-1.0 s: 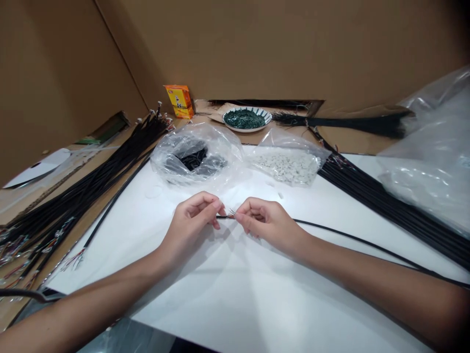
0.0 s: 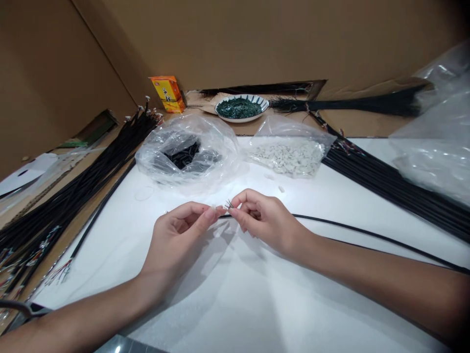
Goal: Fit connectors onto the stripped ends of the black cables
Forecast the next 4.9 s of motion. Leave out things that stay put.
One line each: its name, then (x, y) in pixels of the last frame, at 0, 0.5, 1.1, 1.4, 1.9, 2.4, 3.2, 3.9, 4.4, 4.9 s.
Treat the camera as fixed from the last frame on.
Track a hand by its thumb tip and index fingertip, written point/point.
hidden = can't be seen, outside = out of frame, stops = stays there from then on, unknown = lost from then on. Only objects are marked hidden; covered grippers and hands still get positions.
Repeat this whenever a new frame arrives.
left hand: (217, 210)/(218, 215) (221, 210)/(223, 214) (225, 212)/(226, 221) (227, 217)/(228, 223) (227, 216)/(228, 222) (227, 217)/(227, 222) (227, 214)/(227, 223) stops
right hand: (231, 211)/(232, 211) (229, 215)/(231, 222) (232, 214)/(235, 219) (230, 217)/(237, 221) (233, 214)/(237, 225) (234, 211)/(245, 228) (233, 212)/(246, 229) stops

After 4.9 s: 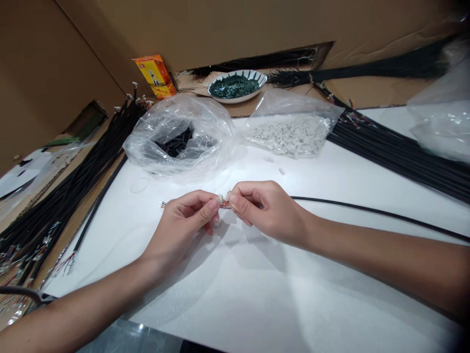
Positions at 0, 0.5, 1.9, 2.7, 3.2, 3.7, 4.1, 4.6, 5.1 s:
black cable with stripped ends: (228, 199) (228, 199) (229, 191) (340, 226) (341, 228) (228, 194) (351, 228) stops
right hand: (228, 198)/(245, 217) (228, 198)/(244, 216) (229, 198)/(233, 207) (228, 196)/(232, 206) (228, 196)/(234, 205) (229, 197)/(237, 208) (229, 205)/(229, 204) (231, 208)/(232, 205) (231, 203)/(234, 206)

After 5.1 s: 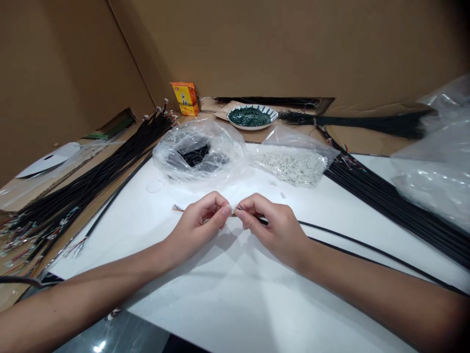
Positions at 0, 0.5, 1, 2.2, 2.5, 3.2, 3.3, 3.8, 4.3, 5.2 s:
small white connector: (232, 209) (233, 211) (234, 213) (223, 212) (227, 215) (229, 218) (230, 218) (231, 219) (232, 220) (233, 208)
left hand: (230, 208)/(227, 217) (230, 212)/(227, 222) (232, 212)/(228, 226) (220, 205)/(222, 223) (224, 206)/(225, 228) (228, 206)/(228, 227) (228, 207)/(227, 227) (229, 209)/(220, 228) (233, 208)/(222, 229) (230, 204)/(225, 222)
right hand: (239, 214)/(241, 217) (241, 217)/(244, 225) (240, 219)/(243, 226) (240, 218)/(244, 222) (242, 216)/(244, 220) (240, 220)/(243, 223) (240, 220)/(243, 223) (240, 221)/(244, 227) (239, 220)/(243, 226) (239, 217)/(243, 221)

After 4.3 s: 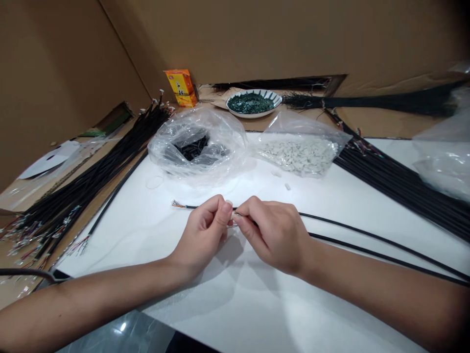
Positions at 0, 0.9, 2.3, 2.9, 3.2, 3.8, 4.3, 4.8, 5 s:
black cable with stripped ends: (338, 242) (340, 246) (238, 201) (272, 229) (274, 232) (263, 224) (241, 206) (237, 200) (237, 200)
small white connector: (231, 216) (232, 203) stops
left hand: (232, 203)/(222, 225) (229, 199)/(225, 217) (231, 200)/(229, 214) (233, 201)/(232, 216) (232, 204)/(233, 216) (231, 203)/(228, 217) stops
right hand: (238, 216)/(243, 221) (239, 212)/(244, 216) (237, 205)/(241, 207) (236, 205)/(240, 218) (236, 204)/(242, 219) (238, 199)/(239, 198) (244, 205)/(236, 202) (237, 206)/(237, 206) (234, 206)/(236, 205)

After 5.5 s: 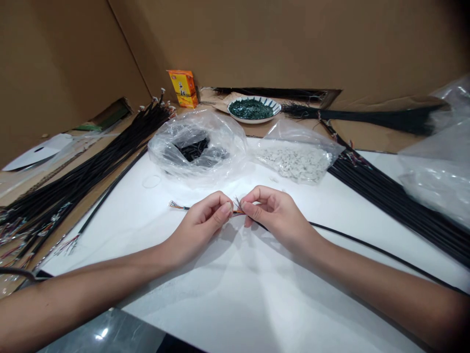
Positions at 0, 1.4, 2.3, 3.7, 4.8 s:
black cable with stripped ends: (261, 226) (239, 201) (237, 204) (237, 216) (237, 216)
right hand: (239, 203)/(241, 209) (242, 204)/(243, 207) (237, 210)/(244, 214) (240, 217)/(245, 230) (243, 220)/(246, 228)

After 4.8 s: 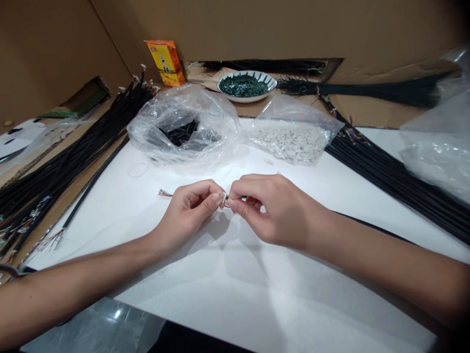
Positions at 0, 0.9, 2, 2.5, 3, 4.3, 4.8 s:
black cable with stripped ends: (228, 200) (229, 200) (228, 200) (228, 198) (225, 197) (233, 180) (235, 181)
small white connector: (223, 198) (225, 197) (223, 198) (222, 195) (220, 194) stops
left hand: (225, 193)/(221, 207) (228, 195)/(223, 209) (227, 199)/(218, 212) (222, 194)/(216, 208) (219, 194)/(219, 206) (219, 187)/(214, 201) (220, 191)/(216, 205)
right hand: (234, 204)/(238, 213) (235, 204)/(240, 214) (231, 204)/(238, 212) (229, 201)/(234, 208) (221, 193)/(229, 215) (229, 180)/(236, 196) (232, 183)/(235, 161)

